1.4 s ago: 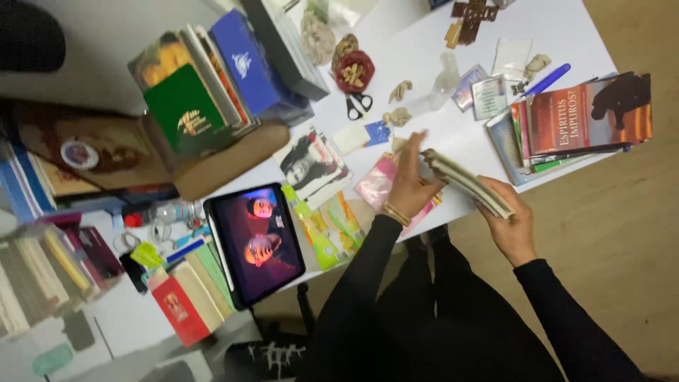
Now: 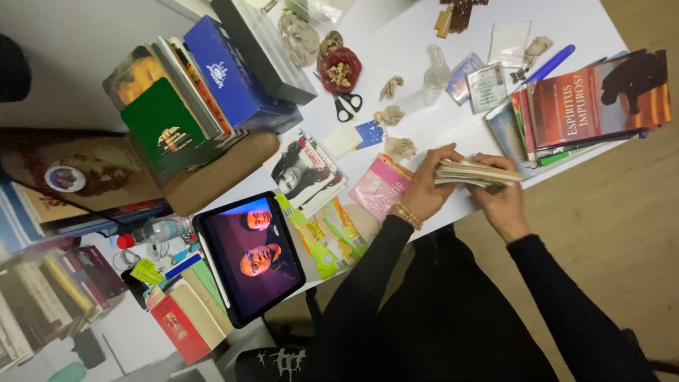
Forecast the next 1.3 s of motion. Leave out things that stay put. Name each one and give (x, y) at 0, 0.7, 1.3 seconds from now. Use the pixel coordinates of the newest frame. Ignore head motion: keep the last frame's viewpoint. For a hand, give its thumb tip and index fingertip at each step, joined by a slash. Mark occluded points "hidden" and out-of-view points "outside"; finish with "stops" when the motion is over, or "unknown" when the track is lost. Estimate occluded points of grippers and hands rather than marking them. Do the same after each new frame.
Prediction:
stack of worn booklets with a portrait cover: (477, 173) (471, 149) (466, 160)
left hand: (453, 184)/(455, 153) (464, 180)/(445, 164) (463, 179)/(451, 185)
right hand: (467, 185)/(482, 163) (479, 178)/(493, 157) (483, 168)/(505, 149)

